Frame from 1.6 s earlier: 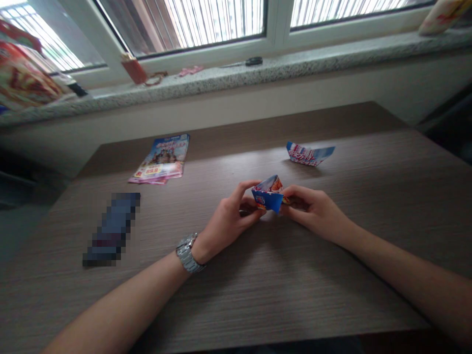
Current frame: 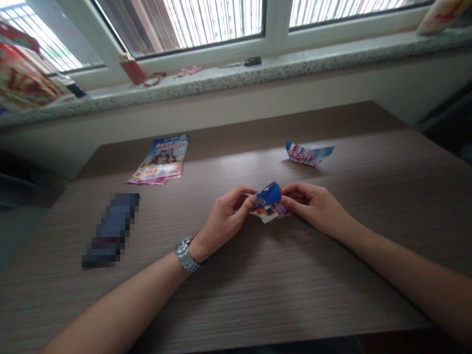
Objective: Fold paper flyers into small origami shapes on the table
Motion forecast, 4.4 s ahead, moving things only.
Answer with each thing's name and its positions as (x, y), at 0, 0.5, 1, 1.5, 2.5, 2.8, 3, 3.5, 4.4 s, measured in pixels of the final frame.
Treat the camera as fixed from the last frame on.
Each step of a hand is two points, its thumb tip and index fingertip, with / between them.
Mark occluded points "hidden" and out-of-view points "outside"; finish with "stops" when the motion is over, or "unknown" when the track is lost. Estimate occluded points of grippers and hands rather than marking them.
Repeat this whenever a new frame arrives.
right hand: (280, 202)/(278, 199) (276, 204)/(275, 201) (276, 203)/(274, 197) (276, 201)/(273, 192) (278, 203)/(264, 194) (275, 206)/(262, 199) (277, 206)/(262, 199) (276, 208)/(265, 202) (279, 202)/(272, 199)

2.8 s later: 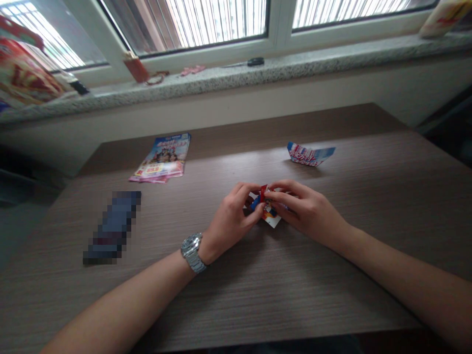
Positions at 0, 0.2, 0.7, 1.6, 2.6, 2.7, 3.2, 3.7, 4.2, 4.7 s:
colorful partly folded paper flyer: (268, 206) (268, 206) (268, 207) (268, 208) (269, 211) (268, 212) (268, 212) (265, 209) (270, 191) (268, 194)
left hand: (262, 205)/(265, 194) (263, 205)/(265, 194) (263, 205)/(265, 195) (265, 206)/(266, 200) (269, 208)/(267, 207) (268, 207)/(267, 207) (268, 208)/(266, 209) (265, 204)/(262, 202) (264, 206)/(266, 184) (264, 200)/(262, 191)
right hand: (276, 206)/(263, 198) (277, 206)/(263, 198) (277, 207)/(266, 202) (280, 202)/(273, 198) (276, 209)/(275, 207) (275, 209)/(274, 210) (276, 208)/(275, 212) (275, 213)/(275, 208) (280, 206)/(280, 202) (275, 220)/(273, 199)

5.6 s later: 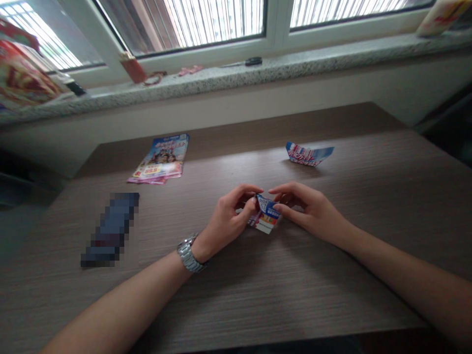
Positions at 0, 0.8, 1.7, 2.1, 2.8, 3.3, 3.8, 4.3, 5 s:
left hand: (256, 201)/(264, 196) (262, 203)/(264, 197) (266, 206)/(266, 199) (259, 208)/(266, 200) (261, 207)/(264, 204) (263, 206)/(265, 202) (261, 202)/(262, 194) stops
right hand: (277, 209)/(271, 197) (271, 215)/(267, 199) (274, 212)/(271, 209) (272, 213)/(268, 212) (273, 212)/(271, 211) (274, 210)/(272, 208) (276, 207)/(274, 204) (272, 213)/(270, 204) (274, 208)/(273, 208)

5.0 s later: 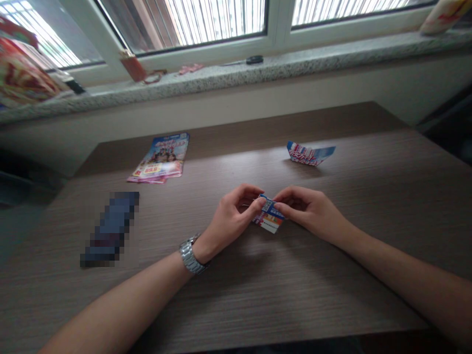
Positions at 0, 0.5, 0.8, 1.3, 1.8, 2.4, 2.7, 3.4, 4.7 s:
colorful partly folded paper flyer: (268, 213) (268, 219) (268, 222) (270, 225) (267, 217) (276, 207) (274, 207) (276, 203) (274, 201)
left hand: (266, 202)/(264, 197) (266, 202)/(262, 205) (266, 205)/(262, 209) (269, 208)/(267, 211) (261, 202)/(263, 197) (271, 226)/(277, 201) (273, 227)/(276, 201) (267, 227)/(275, 210) (270, 238)/(279, 211)
right hand: (275, 208)/(274, 207) (275, 210)/(274, 210) (275, 209)/(272, 213) (274, 211)/(273, 216) (277, 207)/(275, 212) (283, 195)/(278, 193) (279, 206)/(270, 194) (282, 197)/(273, 187) (278, 212)/(265, 187)

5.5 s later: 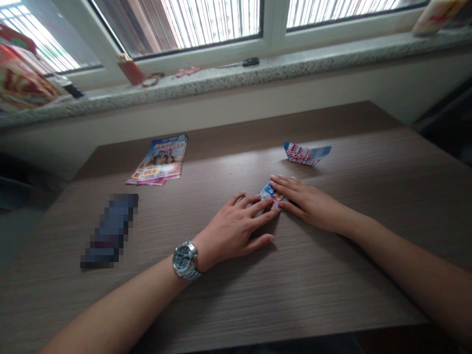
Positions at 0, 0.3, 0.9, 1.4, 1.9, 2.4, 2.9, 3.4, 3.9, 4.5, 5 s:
colorful partly folded paper flyer: (273, 197) (275, 195) (275, 195) (274, 197) (271, 197) (267, 200) stops
left hand: (274, 239)/(282, 211) (273, 238)/(282, 212) (275, 243)/(282, 212) (273, 236)/(280, 213) (271, 231)/(277, 206) (267, 222)/(269, 201) (269, 222)/(272, 201) (265, 209)/(267, 199) (265, 209)/(267, 199) (258, 204)/(258, 193) (260, 204)/(261, 201)
right hand: (280, 204)/(267, 185) (288, 197)/(273, 183) (291, 194)/(275, 184) (291, 195)/(275, 187) (288, 200)/(277, 194) (286, 204)/(278, 205) (279, 200)/(272, 191) (277, 201)/(270, 194) (277, 200)/(271, 193) (277, 200)/(276, 196) (277, 203)/(273, 199)

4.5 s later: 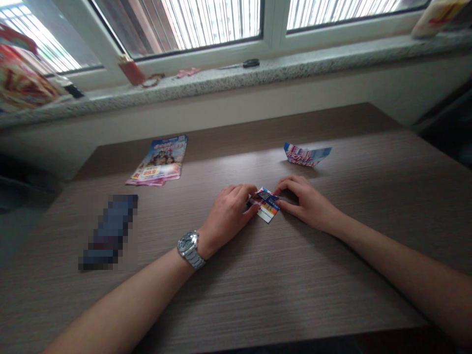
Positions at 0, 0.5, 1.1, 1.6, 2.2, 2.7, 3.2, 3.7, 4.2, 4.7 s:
left hand: (258, 205)/(258, 194) (260, 205)/(260, 201) (252, 207)/(256, 202) (253, 206)/(256, 203) (256, 215)/(261, 207) (257, 215)/(260, 212) (258, 216)/(263, 212) stops
right hand: (277, 201)/(276, 197) (277, 204)/(272, 200) (277, 205)/(273, 201) (277, 210)/(265, 200) (279, 219)/(262, 210) (280, 218)/(264, 214) (279, 219)/(264, 217) (279, 222)/(265, 215) stops

